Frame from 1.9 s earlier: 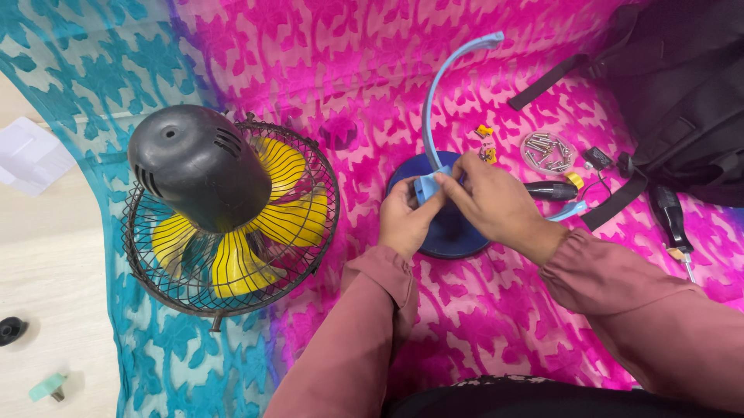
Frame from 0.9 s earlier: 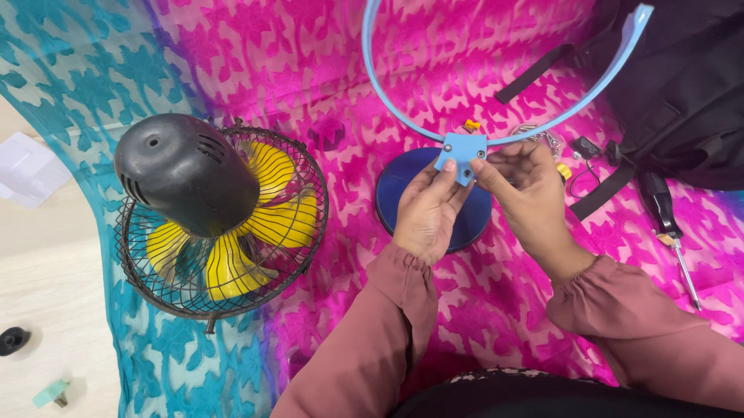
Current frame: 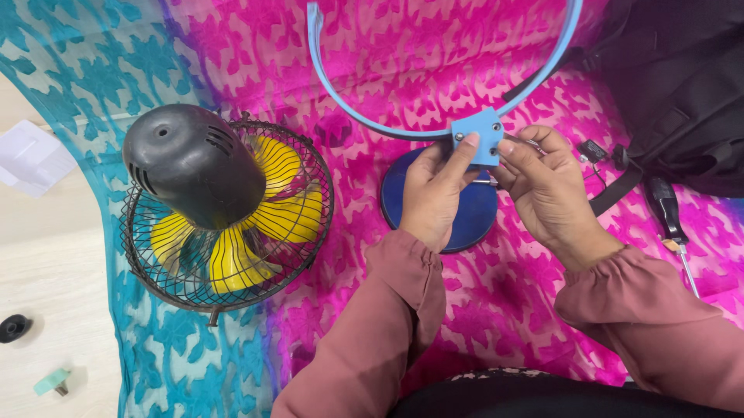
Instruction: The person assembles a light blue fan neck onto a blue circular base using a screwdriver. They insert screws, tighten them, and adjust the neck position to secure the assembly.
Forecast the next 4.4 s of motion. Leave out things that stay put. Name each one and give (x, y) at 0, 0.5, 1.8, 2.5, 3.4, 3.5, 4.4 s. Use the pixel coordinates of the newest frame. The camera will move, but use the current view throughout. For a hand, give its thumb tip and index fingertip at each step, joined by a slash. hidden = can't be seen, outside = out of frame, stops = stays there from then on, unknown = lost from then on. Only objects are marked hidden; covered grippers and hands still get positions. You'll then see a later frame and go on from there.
light blue U-shaped fan neck: (478, 132) (459, 170) (448, 173) (447, 173) (433, 175) (432, 174) (443, 172)
left hand: (469, 141)/(476, 136) (456, 174)/(457, 165) (445, 180)/(444, 169) (442, 178)/(447, 168) (422, 176)/(435, 169) (423, 175)/(434, 169) (441, 178)/(432, 166)
right hand: (513, 148)/(522, 133) (487, 172)/(487, 163) (534, 157)/(543, 153) (538, 157)/(543, 156) (532, 157)/(542, 151) (533, 155)/(542, 148) (516, 148)/(515, 139)

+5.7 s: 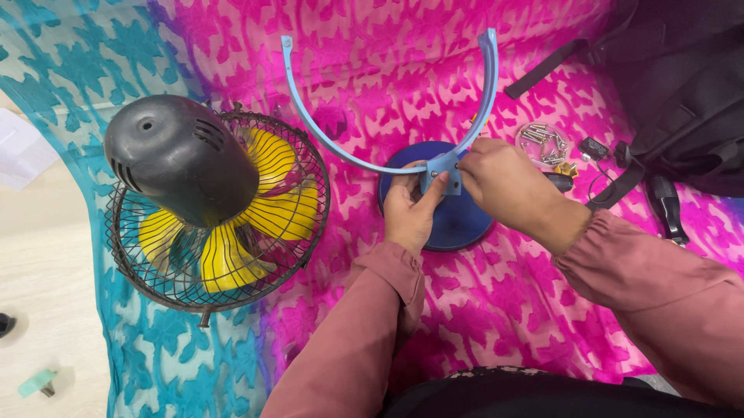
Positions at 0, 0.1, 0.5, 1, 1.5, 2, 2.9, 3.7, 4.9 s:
light blue U-shaped fan neck: (443, 167) (442, 166) (443, 167) (444, 166) (445, 166) (442, 165) (477, 161) (450, 170) (429, 168)
small metal screw: hidden hidden (458, 166) (459, 164) (462, 163) (459, 160) hidden (459, 157) (435, 168)
left hand: (444, 176)/(430, 163) (442, 175)/(430, 163) (440, 176)/(430, 162) (441, 175)/(430, 161) (442, 175)/(435, 160) (438, 172)/(435, 156) (446, 153)/(488, 152) (406, 150)/(458, 160) (443, 180)/(427, 169)
right hand: (463, 175)/(463, 171) (464, 174)/(459, 165) (470, 169)/(464, 161) (466, 172)/(466, 165) (474, 164)/(466, 153) (475, 158)/(466, 155) (513, 130)/(501, 116) (475, 160)/(468, 151) (452, 173)/(450, 163)

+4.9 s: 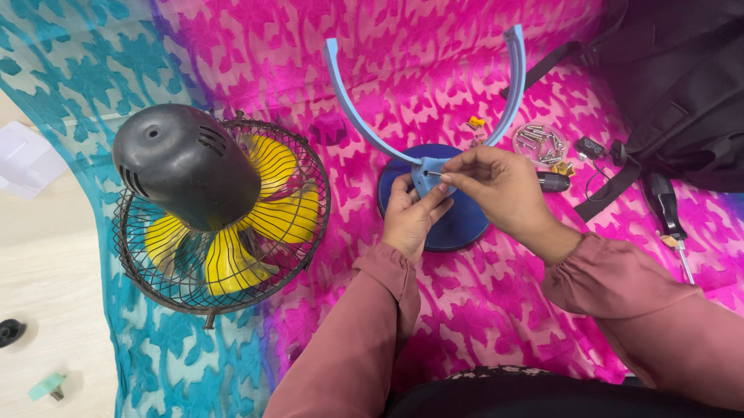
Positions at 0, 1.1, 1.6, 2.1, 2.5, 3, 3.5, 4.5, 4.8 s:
black-handled screwdriver: (549, 181) (549, 181) (549, 181) (549, 181) (549, 181) (549, 181) (549, 181) (556, 158) (536, 142)
small metal screw: (434, 173) (459, 149) (449, 161) (427, 172) (428, 173) hidden hidden hidden hidden
left hand: (442, 184)/(426, 173) (438, 192)/(414, 173) (437, 189)/(415, 171) (439, 192)/(417, 174) (439, 196)/(418, 175) (442, 201)/(422, 177) (444, 201)/(428, 177) (434, 189)/(415, 172) (434, 188)/(413, 170)
right hand: (451, 178)/(449, 168) (476, 148)/(486, 142) (464, 162)/(476, 154) (438, 173)/(447, 172) (439, 176)/(451, 175) (440, 182)/(453, 146) (433, 178)/(430, 154) (574, 175)/(580, 150) (562, 163)/(553, 138)

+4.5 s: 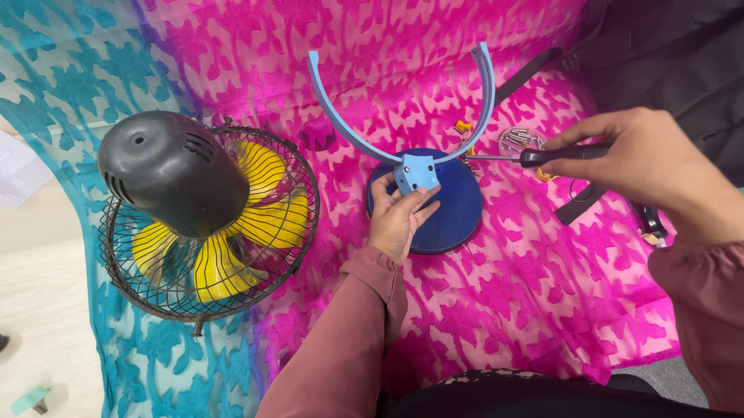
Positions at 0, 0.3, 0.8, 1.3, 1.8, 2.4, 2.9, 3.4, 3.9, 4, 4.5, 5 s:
black-handled screwdriver: (537, 157) (519, 142) (512, 166) (502, 175) (499, 174) (500, 158) (494, 150) (494, 143) (487, 143) (490, 148) (484, 141) (479, 144)
right hand: (554, 173)/(559, 149) (542, 160)/(532, 137) (532, 173)/(524, 152) (513, 176)/(511, 159) (516, 175)/(510, 153) (527, 142)/(520, 104) (524, 134)/(532, 97) (526, 109)/(526, 83) (530, 103)/(539, 60) (546, 104)/(546, 49) (551, 108)/(553, 60) (533, 122)/(545, 74)

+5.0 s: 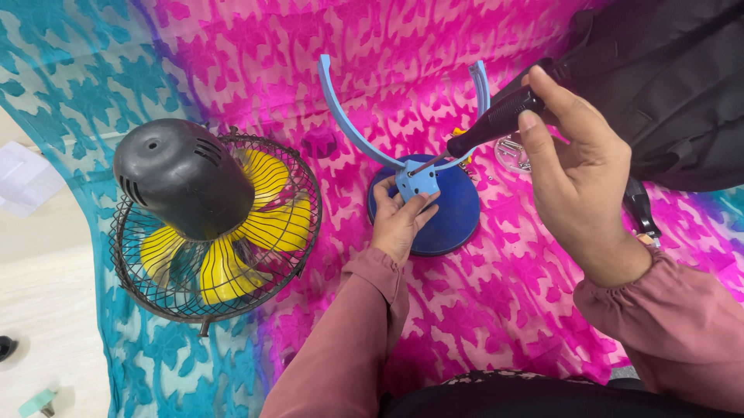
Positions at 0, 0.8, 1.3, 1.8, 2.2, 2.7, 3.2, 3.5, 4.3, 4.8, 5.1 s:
right hand: (528, 125)/(538, 79) (511, 127)/(538, 73) (522, 107)/(532, 70) (518, 110)/(532, 63) (527, 115)/(538, 66) (518, 110)/(536, 64) (515, 111)/(530, 66) (497, 122)/(510, 69) (505, 125)/(523, 62) (518, 113)/(528, 51) (508, 114)/(517, 77)

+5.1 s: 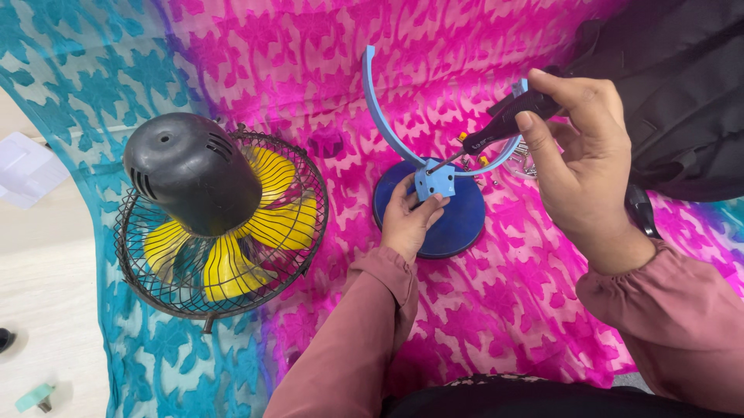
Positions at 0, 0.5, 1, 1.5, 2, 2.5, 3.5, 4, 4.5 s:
right hand: (523, 118)/(534, 81) (523, 115)/(527, 73) (545, 113)/(547, 59) (532, 113)/(540, 58) (534, 118)/(545, 63) (539, 112)/(552, 67) (544, 109)/(545, 59) (525, 107)/(540, 67) (524, 114)/(530, 68)

